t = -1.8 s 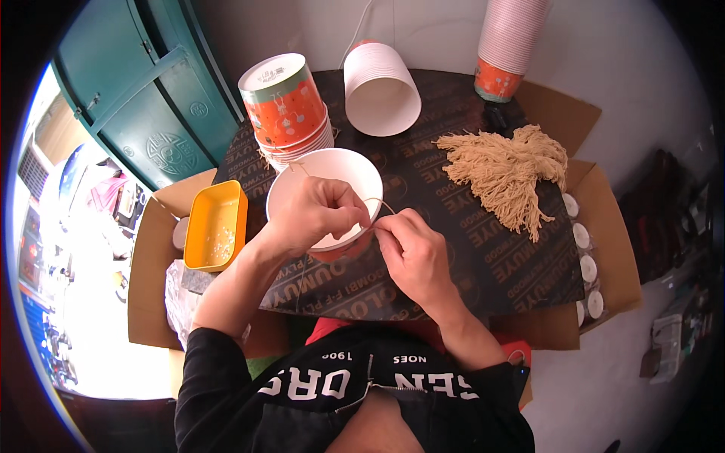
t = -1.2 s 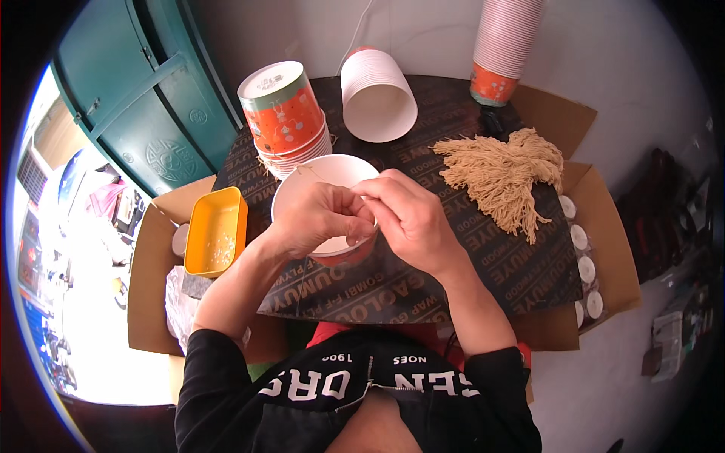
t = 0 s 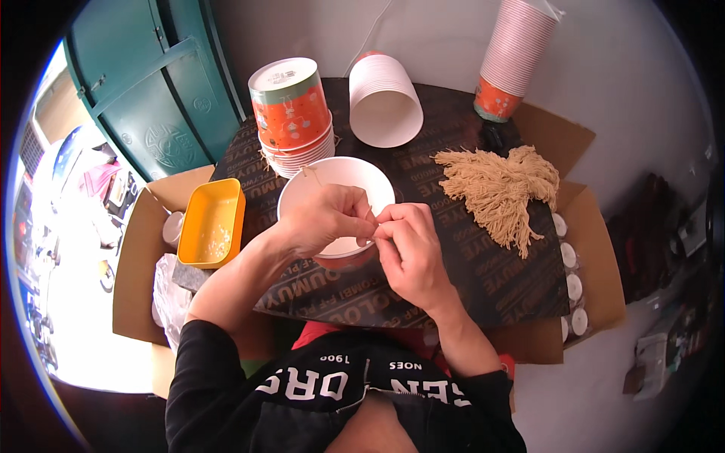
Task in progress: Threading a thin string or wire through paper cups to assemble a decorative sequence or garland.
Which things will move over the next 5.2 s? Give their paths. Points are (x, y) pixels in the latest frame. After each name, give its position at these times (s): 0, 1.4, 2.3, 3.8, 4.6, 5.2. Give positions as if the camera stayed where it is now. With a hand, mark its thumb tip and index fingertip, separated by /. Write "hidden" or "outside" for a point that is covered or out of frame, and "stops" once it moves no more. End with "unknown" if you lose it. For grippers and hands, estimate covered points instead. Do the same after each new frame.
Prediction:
tan twine string: (370, 215) (382, 225) (379, 234) (386, 222) stops
left hand: (372, 231)/(365, 228) (375, 236)/(368, 231) (364, 223)/(358, 224) (364, 253)/(368, 250) (365, 242)/(372, 233) (377, 251)/(377, 238)
right hand: (382, 235)/(383, 233) (387, 230)/(392, 228) (393, 239)/(393, 241) (389, 235)/(394, 237) (384, 245)/(384, 247) (389, 243)/(387, 247)

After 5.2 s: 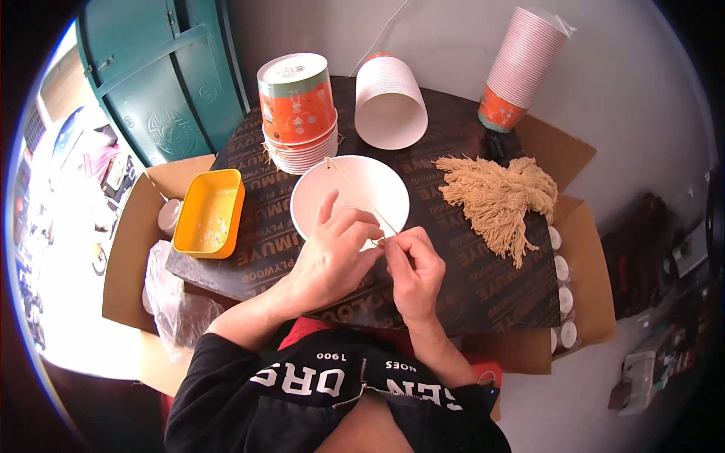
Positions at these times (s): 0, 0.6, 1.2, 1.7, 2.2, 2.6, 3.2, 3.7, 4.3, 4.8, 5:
orange paper bucket with white interior: (350, 207) (357, 210) (367, 208) (369, 213) (318, 216) (191, 112) (286, 62) (284, 67) (297, 96) stops
tan twine string: (386, 223) (408, 230) (417, 243) (355, 272) (363, 286) hidden hidden hidden hidden hidden hidden
left hand: (375, 251)/(376, 238) (361, 247)/(363, 249) (349, 236)/(350, 240) (405, 198)/(428, 185) (303, 165)/(301, 162) (192, 79)/(199, 64) (335, 88)/(329, 85) (307, 58)/(285, 24) (355, 141)/(354, 114) (372, 162)/(355, 126) (373, 163)/(359, 125)
right hand: (387, 244)/(385, 248) (401, 247)/(406, 249) (408, 261)/(415, 267) (362, 295)/(363, 290) (447, 286)/(445, 269) (466, 273)/(460, 263) (459, 273)/(449, 267) (457, 270)/(446, 266) (439, 246)/(433, 242) (428, 155)/(436, 144) (425, 135)/(433, 130)

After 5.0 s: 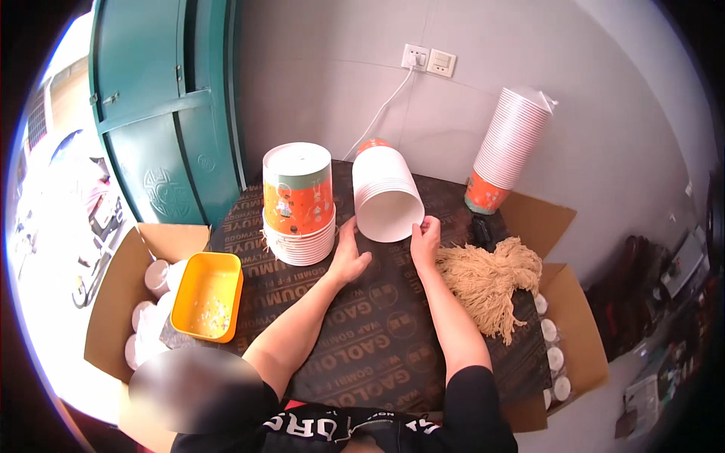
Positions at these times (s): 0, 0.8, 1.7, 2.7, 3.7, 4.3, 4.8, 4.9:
orange paper bucket with white interior: (390, 212) (390, 223) (375, 311) stops
left hand: (367, 254)/(353, 216) (348, 231)/(355, 225) (358, 326)/(366, 318) (345, 383)/(344, 384) (389, 384)/(385, 382) (368, 367)/(371, 368) (361, 333)/(363, 333) (364, 331)/(366, 332)
right hand: (415, 225)/(424, 219) (420, 242)/(415, 240) (431, 309)/(420, 328) (488, 313)/(488, 320) (405, 381)/(408, 371) (402, 370)/(404, 373) (402, 356)/(408, 361) (401, 356)/(407, 360)

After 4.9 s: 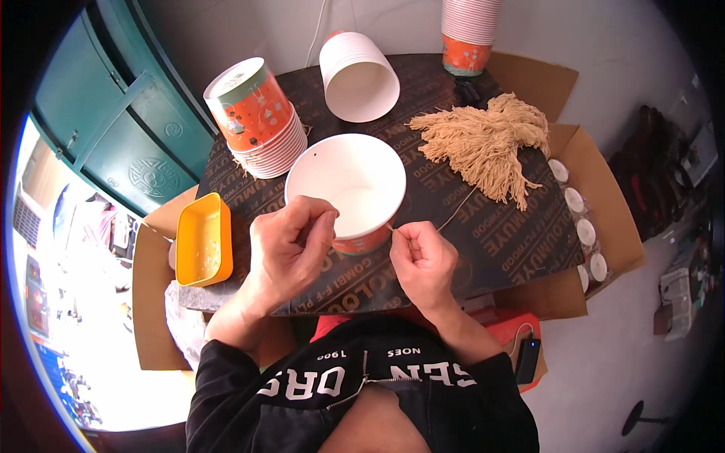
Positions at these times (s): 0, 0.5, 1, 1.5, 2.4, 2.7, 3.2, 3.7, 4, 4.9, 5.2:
orange paper bucket with white interior: (347, 193) (347, 193) (339, 196) (296, 219) (299, 216) (299, 216) (305, 215) stops
tan twine string: (446, 222) (443, 223) (442, 225) (419, 237) (347, 211) (349, 200) (351, 206) stops
left hand: (327, 216)/(329, 216) (355, 206)/(365, 192) (362, 222)/(359, 223) (334, 231)/(328, 235) (347, 224)/(344, 225) (343, 222)/(342, 218) (343, 219)/(345, 216) (344, 220)/(343, 218) (341, 224)/(345, 219) (344, 214)/(339, 220) (344, 223)/(339, 220)
right hand: (394, 239)/(401, 242) (391, 237)/(397, 241) (388, 236)/(392, 237) (364, 256)/(358, 249) (374, 223)/(364, 233) (365, 217)/(359, 207) (357, 220)/(355, 211) (357, 214)/(362, 212) (358, 217)/(362, 217) (356, 222)/(361, 221) (356, 228)/(361, 225)

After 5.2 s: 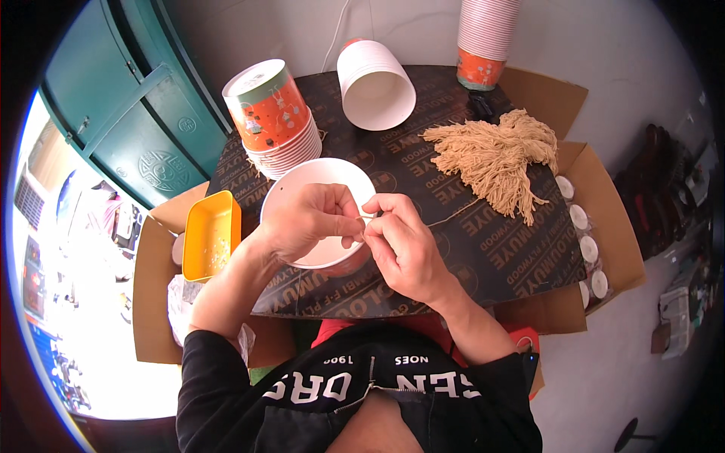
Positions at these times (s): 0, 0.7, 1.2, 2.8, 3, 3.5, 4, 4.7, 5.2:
orange paper bucket with white interior: (319, 216) (315, 217) (304, 214) (316, 210) (317, 210) (317, 205) stops
tan twine string: (369, 216) (443, 221) (444, 222) (371, 203) (374, 204) (372, 217) (370, 225) (368, 222) (369, 217)
left hand: (358, 229)/(353, 225) (354, 225)/(357, 205) (350, 217)/(340, 208) (349, 221)/(348, 216) (350, 218)/(348, 215) (344, 206)/(340, 211) (346, 219)/(348, 215) (351, 217)/(351, 207) (352, 221)/(352, 217)
right hand: (370, 234)/(375, 231) (379, 221)/(368, 203) (373, 215)/(360, 199) (368, 222)/(367, 221) (369, 228)/(374, 225) (375, 239)/(377, 238) (377, 228)/(380, 224) (376, 215)/(370, 226) (379, 215)/(371, 225)

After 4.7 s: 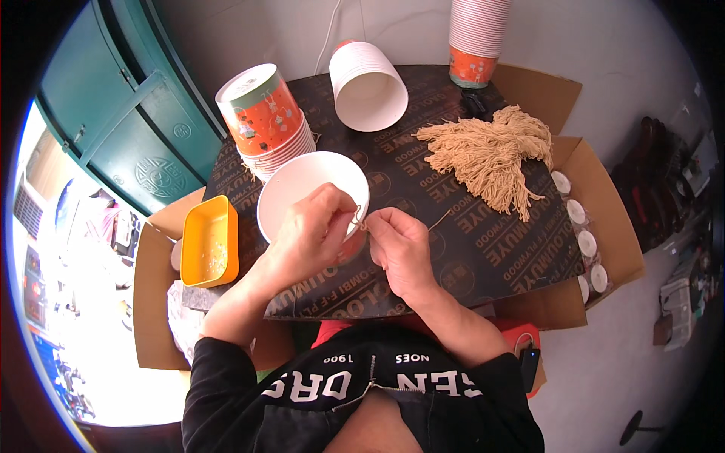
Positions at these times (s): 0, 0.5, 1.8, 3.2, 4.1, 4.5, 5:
tan twine string: (361, 223) (362, 218) (368, 227) (377, 230) (423, 206) (400, 209) (406, 197)
left hand: (345, 219)/(344, 209) (346, 223)/(346, 218) (359, 234)/(353, 226) (346, 217)/(341, 221) (270, 208)/(283, 199) (349, 238)/(348, 227) (392, 284)/(390, 289)
right hand: (369, 216)/(363, 226) (373, 215)/(365, 226) (371, 218)/(362, 229) (417, 223)/(414, 237) (468, 213)/(449, 210) (443, 213)/(416, 213) (437, 202)/(417, 201)

